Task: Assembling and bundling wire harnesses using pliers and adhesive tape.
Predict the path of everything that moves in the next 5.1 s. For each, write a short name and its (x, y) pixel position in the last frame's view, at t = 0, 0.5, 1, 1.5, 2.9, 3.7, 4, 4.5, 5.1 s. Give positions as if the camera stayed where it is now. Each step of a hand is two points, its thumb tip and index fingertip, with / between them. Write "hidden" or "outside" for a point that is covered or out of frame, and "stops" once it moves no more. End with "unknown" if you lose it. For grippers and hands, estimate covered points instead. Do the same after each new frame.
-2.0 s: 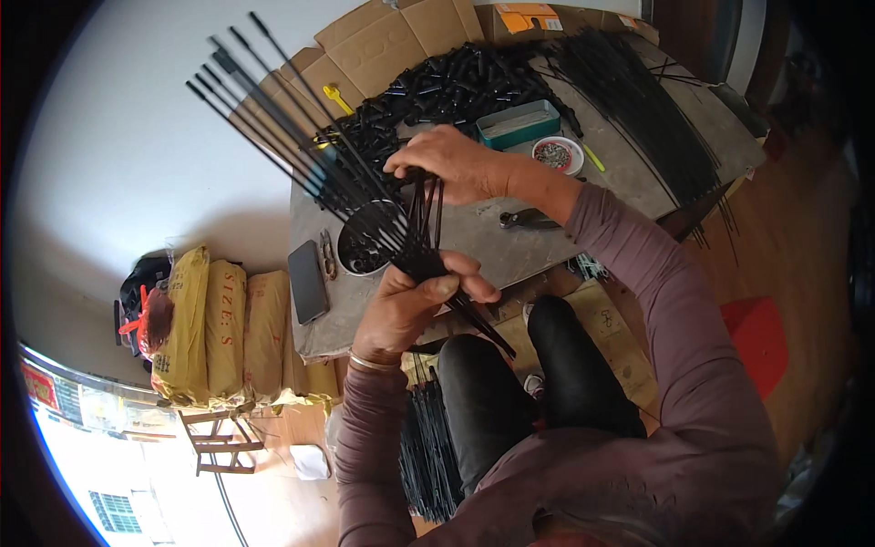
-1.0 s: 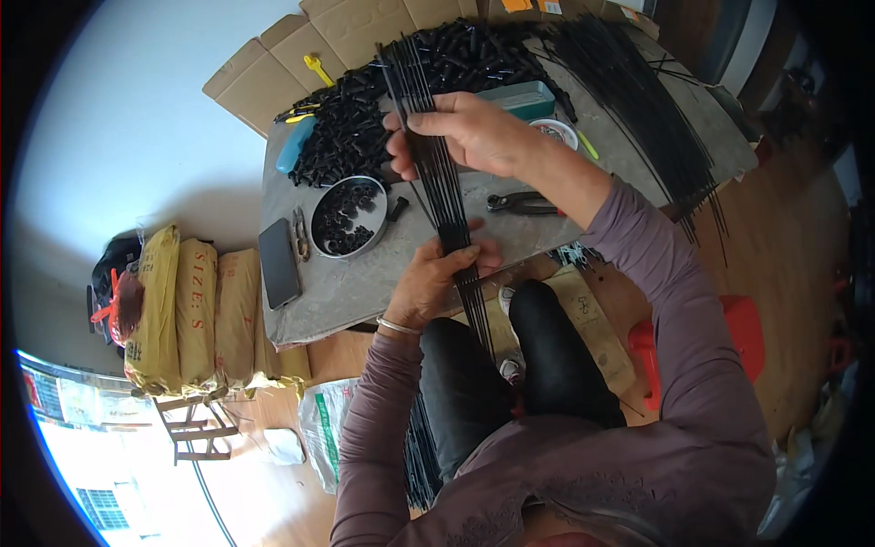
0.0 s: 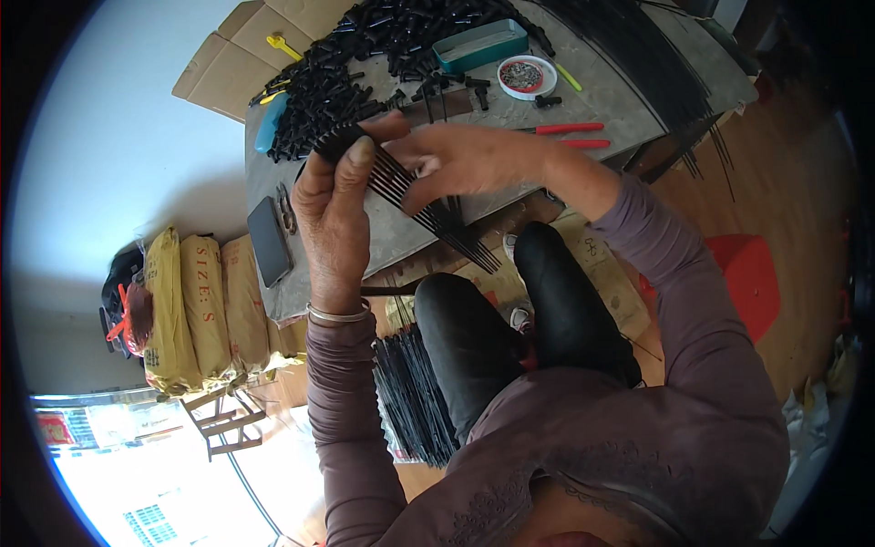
left hand: (362, 140)/(379, 121) (334, 129)/(361, 116) (331, 143)/(352, 118) (330, 138)/(352, 114) (357, 138)/(381, 120) (394, 157)/(400, 135) (404, 153)/(412, 132) (412, 146)/(411, 112) (407, 143)/(411, 113)
right hand: (399, 193)/(396, 184) (434, 150)/(441, 112) (414, 146)/(430, 101) (413, 141)/(422, 97) (399, 118)/(409, 79) (476, 36)/(478, 35) (480, 44)/(483, 39) (484, 47)/(485, 45) (378, 62)/(383, 49)

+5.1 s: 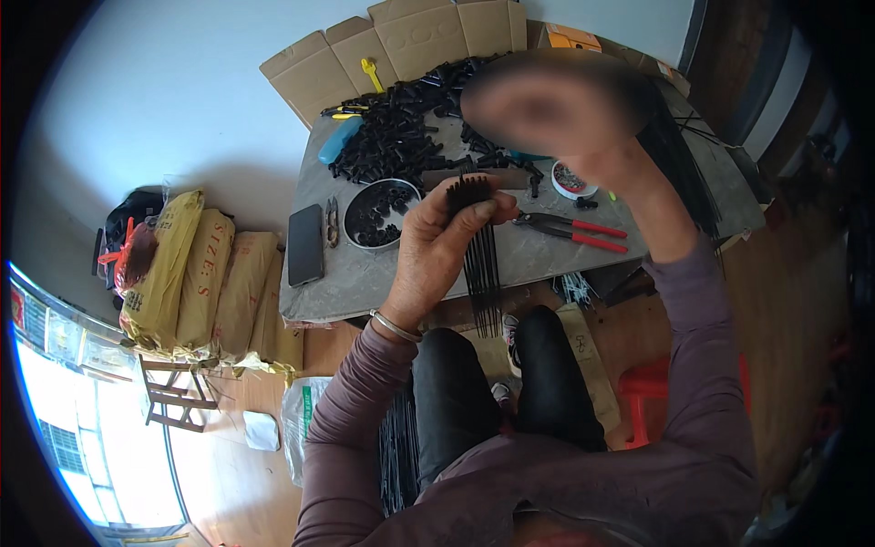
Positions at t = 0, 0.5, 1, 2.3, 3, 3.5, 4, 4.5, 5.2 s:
bundle of hinged black umbrella ribs: (480, 260) (480, 261) (477, 258) (488, 259) (491, 247) (501, 264) (491, 273) stops
thin silver wire: hidden hidden (502, 177) (487, 179) (525, 173) (541, 171) (539, 256) (520, 315) (518, 344)
left hand: (489, 207)/(498, 184) (482, 205)/(487, 181) (483, 199)/(493, 181) (507, 218)/(518, 194) (510, 295)/(510, 235) (515, 293)/(497, 221) (509, 314)/(491, 240) (508, 317)/(493, 244) (490, 317)/(493, 246)
right hand: (502, 140)/(506, 131) (498, 213)/(507, 205) (538, 183)/(519, 173) (498, 195)/(494, 174) (464, 185)/(464, 180) (496, 170)/(494, 164) (537, 129)/(539, 130) (557, 131)/(560, 129) (553, 142)/(558, 141)

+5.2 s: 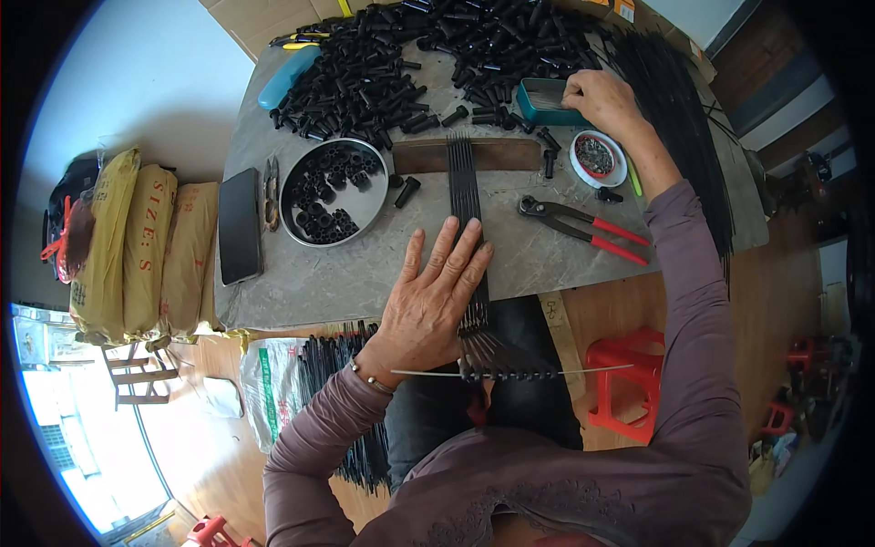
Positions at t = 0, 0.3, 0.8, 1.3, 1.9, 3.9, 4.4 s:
thin silver wire: (511, 375) (525, 356) (540, 325) (534, 285) hidden (558, 278) (557, 275)
thin silver wire: hidden hidden (565, 89) (488, 138) (483, 137) (464, 137) (457, 133)
left hand: (476, 331)/(488, 244) (505, 331)/(486, 240) stops
right hand: (569, 103)/(575, 102) (568, 97)/(572, 96) (576, 89)/(581, 88) (514, 137)/(503, 130) (510, 135)/(500, 130) (493, 128)/(487, 122) (484, 127)/(481, 120)

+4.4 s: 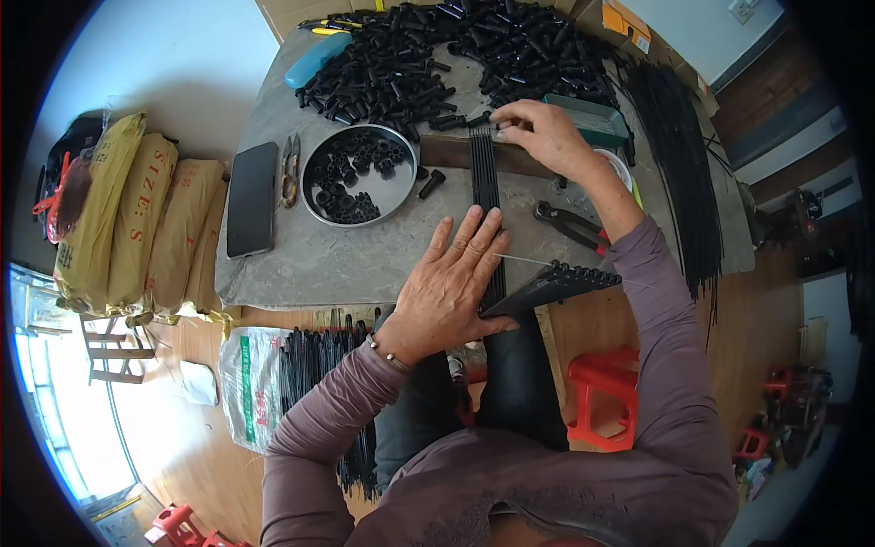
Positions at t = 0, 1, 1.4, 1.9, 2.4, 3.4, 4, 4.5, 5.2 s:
thin silver wire: (577, 269) (571, 319) stops
thin silver wire: (479, 135) (494, 147) stops
thin silver wire: hidden hidden (524, 147) (527, 148) (528, 147) (522, 145) (518, 145) (514, 143) (505, 142)
right hand: (505, 133)/(502, 127) (602, 118)/(602, 115) (544, 146)/(537, 143) (551, 149)/(545, 145) (553, 149)/(547, 147) (547, 144)/(540, 141) (543, 141)/(535, 142) (542, 140)/(535, 139) (533, 138)/(526, 138)

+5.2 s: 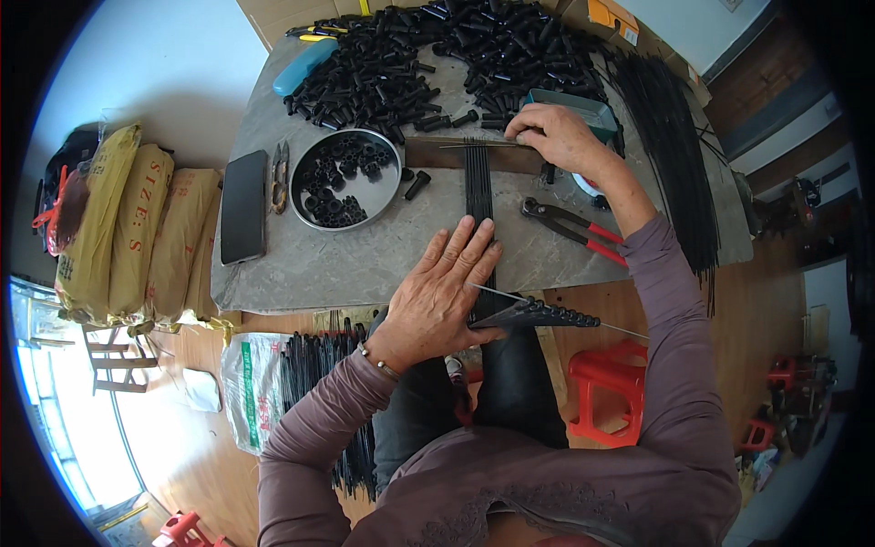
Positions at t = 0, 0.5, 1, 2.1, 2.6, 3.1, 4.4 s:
bundle of hinged black umbrella ribs: (485, 273) (488, 273) (285, 250) (492, 307) (430, 303) (496, 366) (499, 406)
thin silver wire: (480, 145) (480, 145) hidden hidden hidden hidden (488, 340)
thin silver wire: (492, 141) (490, 138) hidden hidden hidden hidden (497, 338)
left hand: (499, 337)/(497, 244) (498, 332)/(499, 244) (332, 264)/(329, 131) (505, 326)/(505, 332) (464, 365)/(473, 361) (512, 366)/(521, 357) (504, 360)/(518, 343)
right hand: (520, 135)/(513, 136) (517, 137)/(506, 119) (457, 309)/(430, 292) (480, 463)/(467, 433) (452, 416)/(464, 412) (504, 396)/(495, 390) (543, 341)/(539, 336)

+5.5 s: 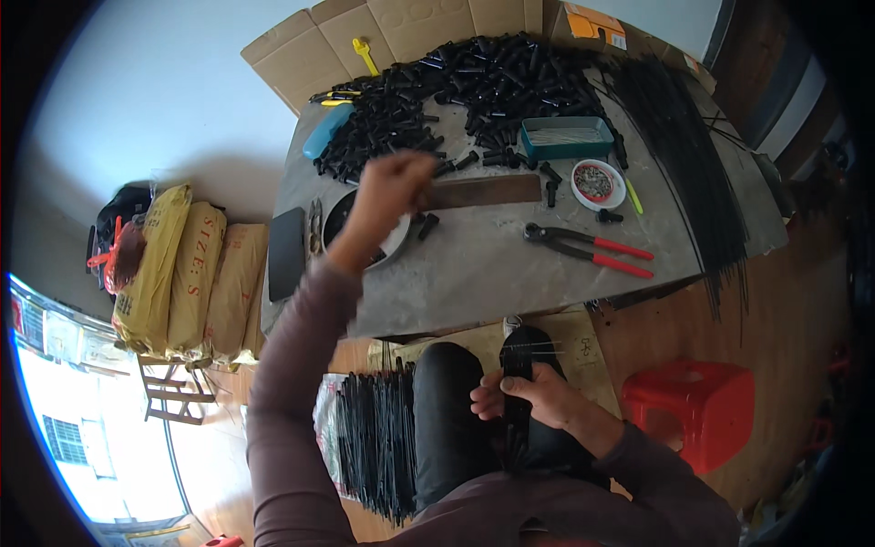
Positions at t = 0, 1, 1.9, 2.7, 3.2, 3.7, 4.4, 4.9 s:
bundle of hinged black umbrella ribs: (517, 403) (517, 386) (517, 385) (516, 402) (502, 434) (507, 434) (486, 436) (484, 435)
thin silver wire: (544, 353) (534, 344) (537, 343) (520, 361) (507, 374) (507, 374) (493, 378) (493, 376)
thin silver wire: (547, 345) (537, 336) (538, 334) (520, 350) (507, 362) (510, 365) (491, 369) (490, 367)
black plastic umbrella runner: hidden hidden (434, 136) (466, 140) (437, 360) (448, 346) (422, 346) (422, 344)
left hand: (436, 167)/(437, 171) (413, 117)/(414, 109) (438, 149)/(437, 135) (484, 163)/(468, 137) (462, 371)/(472, 360) (474, 354)/(482, 337) (451, 356)/(455, 339) (450, 354)/(457, 340)
right hand: (504, 380)/(487, 382) (509, 368)/(493, 372) (507, 365)/(491, 373) (515, 373)/(495, 374) (490, 397)/(477, 397) (500, 398)/(488, 397) (480, 396)/(471, 400) (479, 394)/(470, 399)

